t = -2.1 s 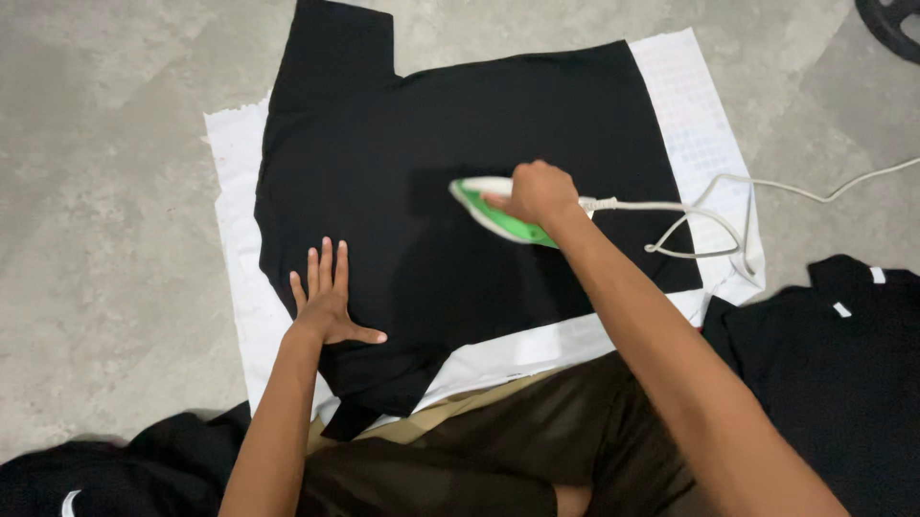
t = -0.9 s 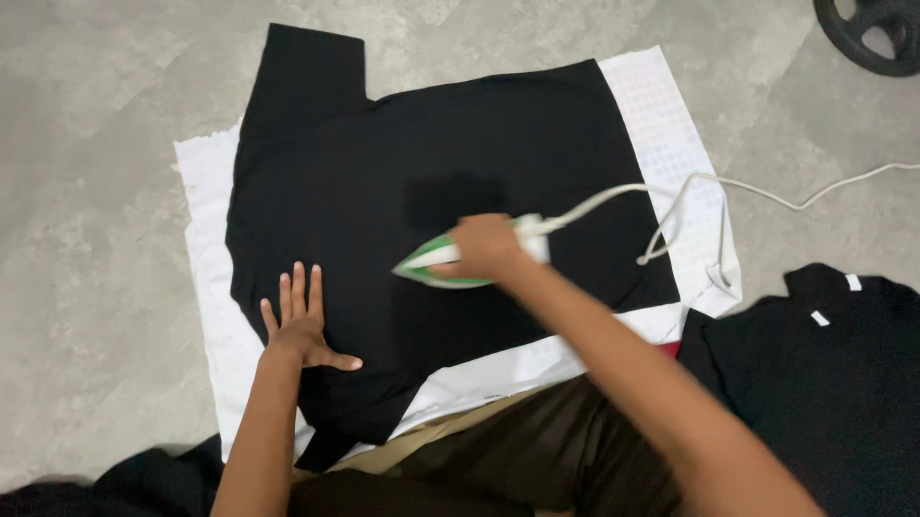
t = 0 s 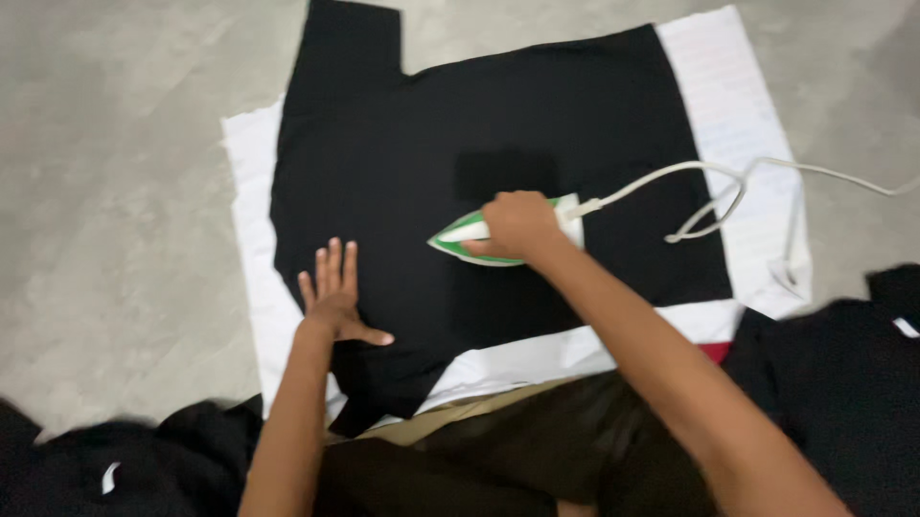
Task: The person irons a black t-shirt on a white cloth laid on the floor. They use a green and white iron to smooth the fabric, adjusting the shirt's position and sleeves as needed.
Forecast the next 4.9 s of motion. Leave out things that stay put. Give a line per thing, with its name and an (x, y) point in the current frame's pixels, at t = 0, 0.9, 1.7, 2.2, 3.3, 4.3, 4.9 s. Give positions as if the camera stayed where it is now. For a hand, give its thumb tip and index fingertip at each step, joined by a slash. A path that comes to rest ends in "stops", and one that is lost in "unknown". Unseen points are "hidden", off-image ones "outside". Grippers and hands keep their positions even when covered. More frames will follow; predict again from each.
green and white iron: (500, 234) (452, 196) (630, 181) (643, 238) (809, 101) (782, 114) (782, 114)
black t-shirt: (482, 201) (482, 201) (482, 201) (482, 201) (482, 201) (490, 210) (473, 178)
left hand: (392, 348)/(351, 246) (398, 349)/(359, 247) (397, 350)/(358, 248) (397, 349)/(358, 246) (387, 351)/(347, 253) (413, 386)/(408, 366) (347, 331)/(352, 287)
right hand: (465, 247)/(497, 227) (415, 199)/(440, 180) (607, 168)/(643, 165) (624, 238)/(665, 234) (807, 138)/(820, 113) (581, 314)/(582, 308) (626, 237)/(609, 222)

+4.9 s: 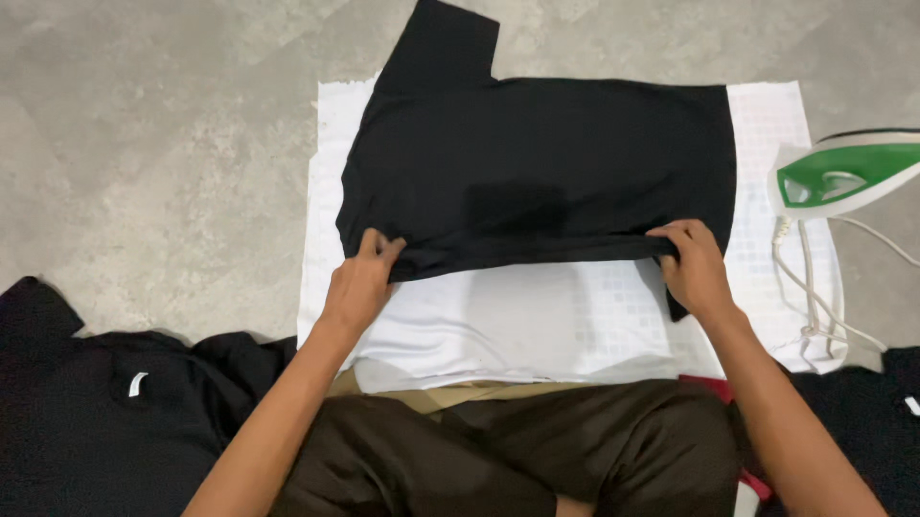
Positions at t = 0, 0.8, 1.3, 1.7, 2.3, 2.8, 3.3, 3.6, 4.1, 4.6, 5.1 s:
black t-shirt: (532, 172) (513, 287) (506, 266) (503, 238) (500, 249) (514, 284) (526, 253) (521, 252) (529, 271) (522, 251) (520, 252)
left hand: (392, 285)/(405, 244) (432, 320)/(417, 327) (415, 180)/(422, 154) (383, 305)/(368, 254) (306, 296)/(329, 303) (347, 221)/(335, 205) (376, 141)/(370, 140) (387, 130)/(378, 121) (361, 104)/(338, 81) (390, 133)/(383, 119) (362, 160)/(340, 135)
right hand: (660, 255)/(647, 238) (595, 300)/(607, 310) (610, 182)/(627, 187) (643, 268)/(668, 255) (679, 289)/(693, 284) (669, 248)/(684, 243) (708, 162)/(709, 161) (671, 182)/(697, 171) (674, 196)/(716, 181) (678, 190)/(716, 167) (691, 221)/(721, 222)

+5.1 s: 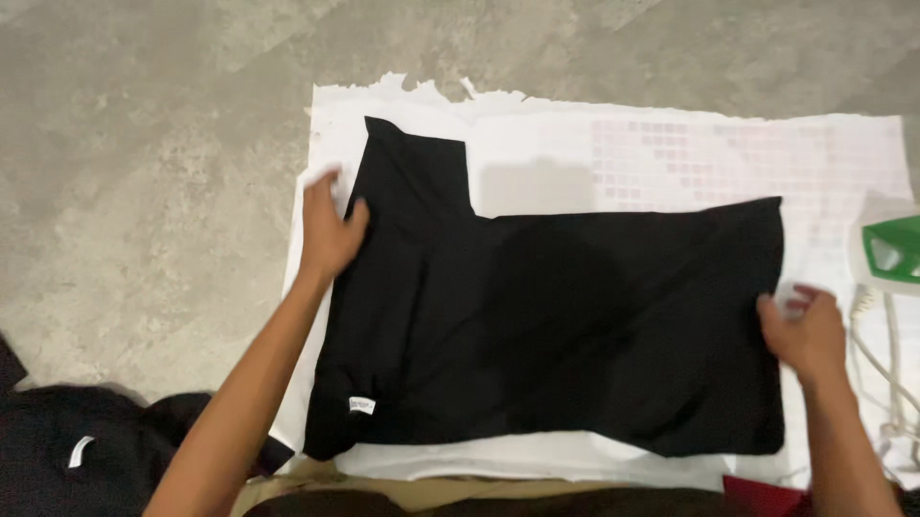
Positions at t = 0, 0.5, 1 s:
black t-shirt: (546, 323) (552, 311) (546, 355)
left hand: (360, 202)/(335, 169) (331, 324)/(336, 338) (323, 279)/(308, 257)
right hand: (763, 295)/(800, 297) (792, 357)/(782, 355) (786, 353)/(819, 336)

